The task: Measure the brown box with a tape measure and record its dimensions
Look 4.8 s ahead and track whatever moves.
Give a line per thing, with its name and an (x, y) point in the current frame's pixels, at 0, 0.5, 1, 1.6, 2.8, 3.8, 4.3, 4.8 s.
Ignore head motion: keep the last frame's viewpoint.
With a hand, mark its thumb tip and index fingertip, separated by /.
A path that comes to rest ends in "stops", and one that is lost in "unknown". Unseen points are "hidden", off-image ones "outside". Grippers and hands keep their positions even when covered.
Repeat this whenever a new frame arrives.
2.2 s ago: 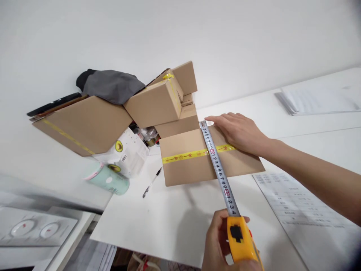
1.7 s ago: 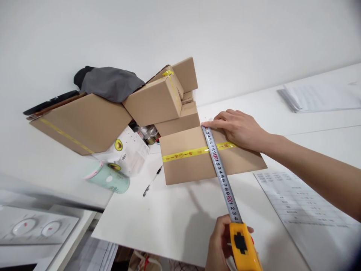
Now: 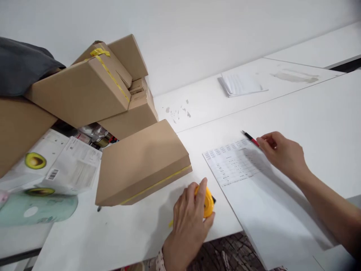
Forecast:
yellow tape measure: (205, 202) (197, 182) (193, 186) stops
red and black pen: (254, 141) (257, 133) (243, 143) (230, 145) (226, 147) (226, 144) stops
left hand: (204, 213)/(205, 180) (206, 194)/(205, 172) (246, 194)/(228, 169) (243, 186)/(223, 162) stops
right hand: (254, 142)/(260, 147) (255, 137)/(251, 136) (227, 135)/(227, 144) (209, 148)/(217, 151) (209, 151)/(217, 155) stops

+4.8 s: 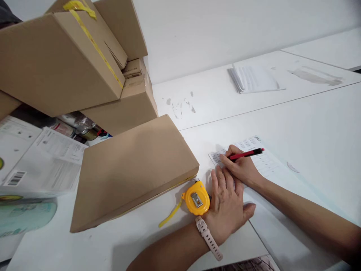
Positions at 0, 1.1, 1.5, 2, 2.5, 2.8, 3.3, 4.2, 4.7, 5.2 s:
yellow tape measure: (197, 199) (197, 199) (197, 199) (200, 198) (187, 260) (73, 256) (3, 221) outside (172, 259) outside
red and black pen: (243, 155) (251, 153) (246, 150) (237, 156) stops
left hand: (255, 202)/(235, 172) (255, 202)/(235, 174) (255, 203)/(235, 175) (207, 206)/(197, 186) outside/(184, 230) outside/(60, 214) outside/(27, 203) outside/(94, 265) outside unknown
right hand: (220, 156)/(228, 161) (223, 152)/(231, 157) (241, 146)/(232, 142) (241, 144)/(230, 139) (212, 236)/(200, 232) (179, 161)/(195, 165) (164, 139)/(178, 142) (147, 113)/(156, 124) (119, 133)/(132, 136) (151, 101)/(154, 114)

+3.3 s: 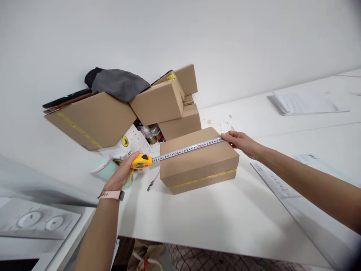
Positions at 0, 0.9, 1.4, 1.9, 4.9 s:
yellow tape measure: (142, 161) (177, 207) (224, 213) (185, 230) (277, 240)
left hand: (143, 152)/(145, 159) (175, 203)/(182, 189) (207, 199)/(218, 194) (179, 232)/(174, 198) unknown
right hand: (219, 135)/(226, 142) (210, 121)/(213, 128) (185, 134)/(191, 137) (214, 114)/(211, 123) (323, 186)/(322, 199)

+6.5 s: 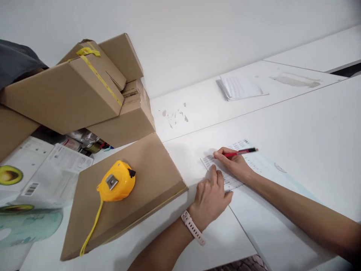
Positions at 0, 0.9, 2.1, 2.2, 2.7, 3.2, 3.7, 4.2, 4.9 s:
right hand: (213, 153)/(215, 158) (212, 157)/(221, 161) (213, 158)/(221, 162) (213, 157)/(221, 162) (213, 158)/(221, 162) (214, 157)/(221, 161) (215, 157)/(222, 161) (215, 156)/(223, 160) (224, 148)/(225, 148)

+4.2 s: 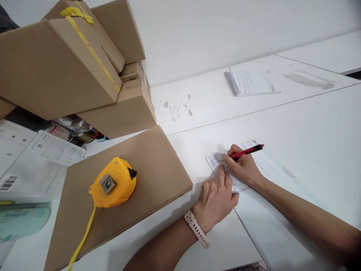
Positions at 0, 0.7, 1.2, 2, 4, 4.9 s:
yellow tape measure: (113, 183) (113, 183) (113, 183) (126, 201) outside outside
red and black pen: (243, 153) (253, 152) (229, 158) stops
left hand: (237, 194)/(226, 172) (236, 193)/(226, 172) (177, 207)/(174, 198) unknown
right hand: (222, 156)/(231, 160) (234, 147)/(234, 148) (245, 150)/(230, 140) (134, 219)/(129, 216) unknown

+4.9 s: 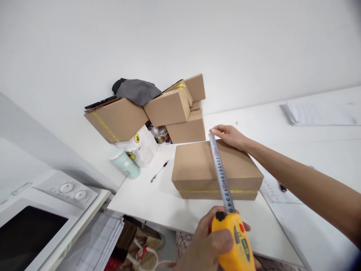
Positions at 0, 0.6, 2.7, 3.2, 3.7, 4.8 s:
brown cardboard box with yellow tape: (216, 170) (215, 171) (205, 166) (201, 165) stops
yellow tape measure: (233, 241) (167, 201) hidden (238, 249) (241, 213) (193, 158)
red and black pen: (282, 187) (282, 187) (282, 187) (282, 187) (282, 187) (300, 175)
left hand: (228, 236)/(233, 217) (169, 202)/(169, 187) unknown
right hand: (212, 131)/(214, 136) (243, 157)/(240, 151) (222, 157)/(216, 152) unknown

